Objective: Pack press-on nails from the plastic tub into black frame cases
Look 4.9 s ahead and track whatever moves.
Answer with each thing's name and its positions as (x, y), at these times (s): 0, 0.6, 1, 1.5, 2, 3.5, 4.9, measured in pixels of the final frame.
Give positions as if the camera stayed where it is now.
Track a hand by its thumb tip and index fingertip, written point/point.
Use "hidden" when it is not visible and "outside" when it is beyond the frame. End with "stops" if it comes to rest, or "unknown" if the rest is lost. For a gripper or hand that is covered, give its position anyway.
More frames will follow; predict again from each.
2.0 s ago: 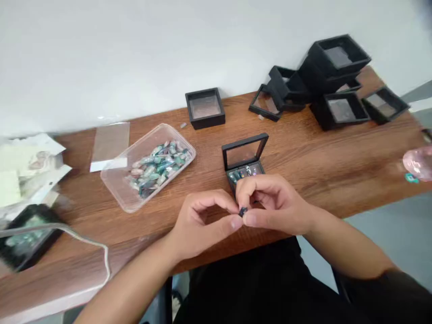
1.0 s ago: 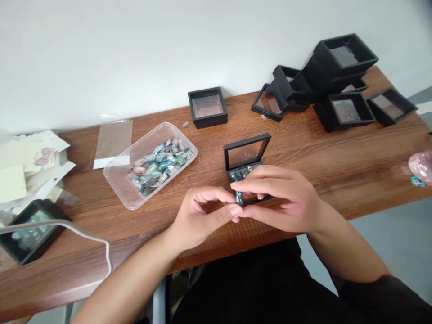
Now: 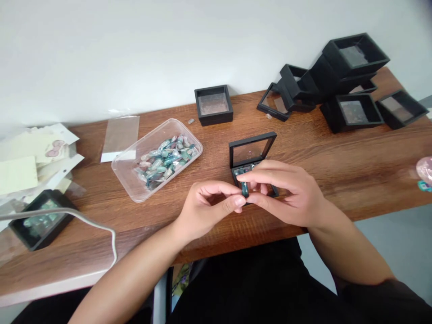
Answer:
teal press-on nail: (245, 190) (265, 184) (257, 190) (248, 192) stops
left hand: (249, 202)/(243, 208) (253, 211)/(253, 202) (248, 208)/(249, 203) stops
right hand: (249, 198)/(239, 183) (271, 188)/(258, 180) (264, 192)/(251, 185) (255, 195)/(243, 187) (253, 194)/(242, 186) (253, 189)/(245, 190) (252, 188)/(246, 187)

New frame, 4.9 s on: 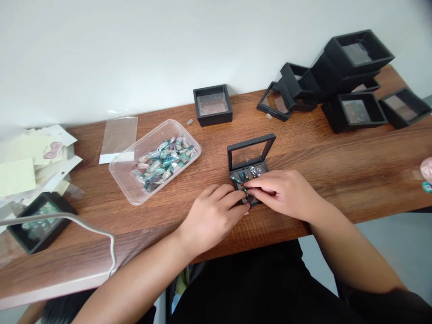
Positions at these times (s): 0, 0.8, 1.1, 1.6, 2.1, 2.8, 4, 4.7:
left hand: (246, 211)/(247, 208) (246, 210)/(246, 207) (246, 210)/(247, 205) (247, 211)/(248, 205) (188, 171)/(190, 160) (160, 159)/(160, 157) (156, 165)/(158, 145) (166, 165)/(169, 159)
right hand: (252, 190)/(246, 188) (251, 190)/(244, 186) (251, 189)/(244, 188) (249, 186)/(247, 188) (256, 182)/(251, 182) (257, 184)/(253, 183) stops

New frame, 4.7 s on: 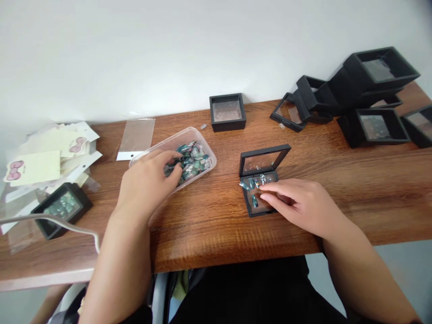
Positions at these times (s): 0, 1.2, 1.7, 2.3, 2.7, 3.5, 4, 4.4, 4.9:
clear plastic tub of press-on nails: (173, 164) (180, 166) (181, 167) (182, 168) stops
left hand: (179, 166)/(181, 160) (187, 167)/(187, 167) (191, 169)/(197, 160) (192, 171)/(198, 172) (192, 174)/(199, 171) (194, 173)/(196, 169) (188, 174)/(194, 171) (190, 172)/(192, 172) (189, 167)/(188, 162)

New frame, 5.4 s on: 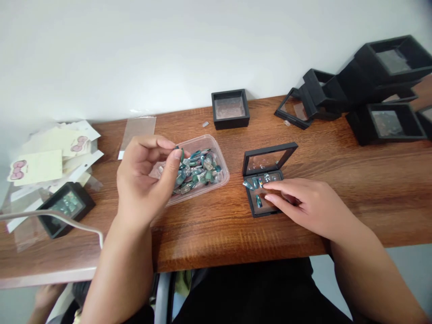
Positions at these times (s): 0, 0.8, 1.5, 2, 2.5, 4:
teal press-on nail: (180, 151) (176, 148) (181, 148) (260, 214) (265, 213) (264, 198)
left hand: (183, 157)/(171, 149) (180, 154)/(165, 125) (184, 161)/(182, 138) (265, 229)/(264, 181) (267, 222)/(263, 185) (193, 182)/(201, 164)
right hand: (272, 196)/(265, 190) (272, 196)/(265, 191) (273, 195)/(266, 190) (266, 229)/(263, 218) (265, 219)/(260, 206) (277, 195)/(269, 190)

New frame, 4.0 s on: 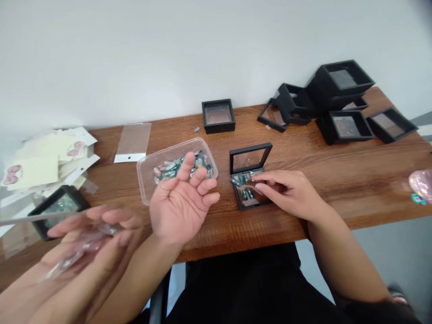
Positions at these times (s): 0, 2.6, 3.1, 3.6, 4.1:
left hand: (186, 176)/(191, 159) (218, 180)/(215, 161) (250, 221)/(251, 223) (204, 180)/(204, 178) (194, 167)/(193, 163)

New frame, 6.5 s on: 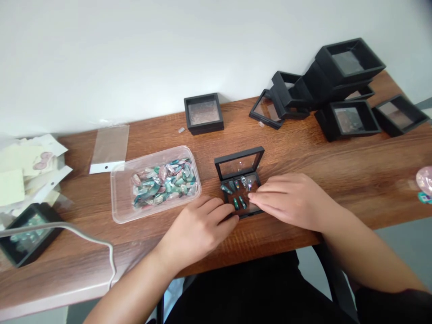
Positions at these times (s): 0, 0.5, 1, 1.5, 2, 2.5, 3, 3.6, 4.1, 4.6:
teal press-on nail: (250, 199) (246, 203) (247, 202) (246, 202) (248, 205) (248, 204) (247, 204) (251, 204) (254, 203) (260, 208)
left hand: (233, 220)/(237, 220) (234, 223)/(235, 222) (234, 225)/(236, 221) (237, 226)/(240, 219) (237, 227)/(240, 220) (235, 224)/(241, 207) (235, 222)/(244, 209) (238, 224)/(246, 209) (228, 220)/(237, 213) (228, 219)/(237, 210)
right hand: (258, 200)/(253, 203) (254, 210)/(250, 208) (253, 203)/(245, 196) (253, 204)/(245, 196) (254, 204)/(256, 205) (258, 197)/(251, 204) (257, 198)/(249, 204) (258, 200)/(254, 207) (266, 199)/(258, 213) (266, 208)/(258, 209)

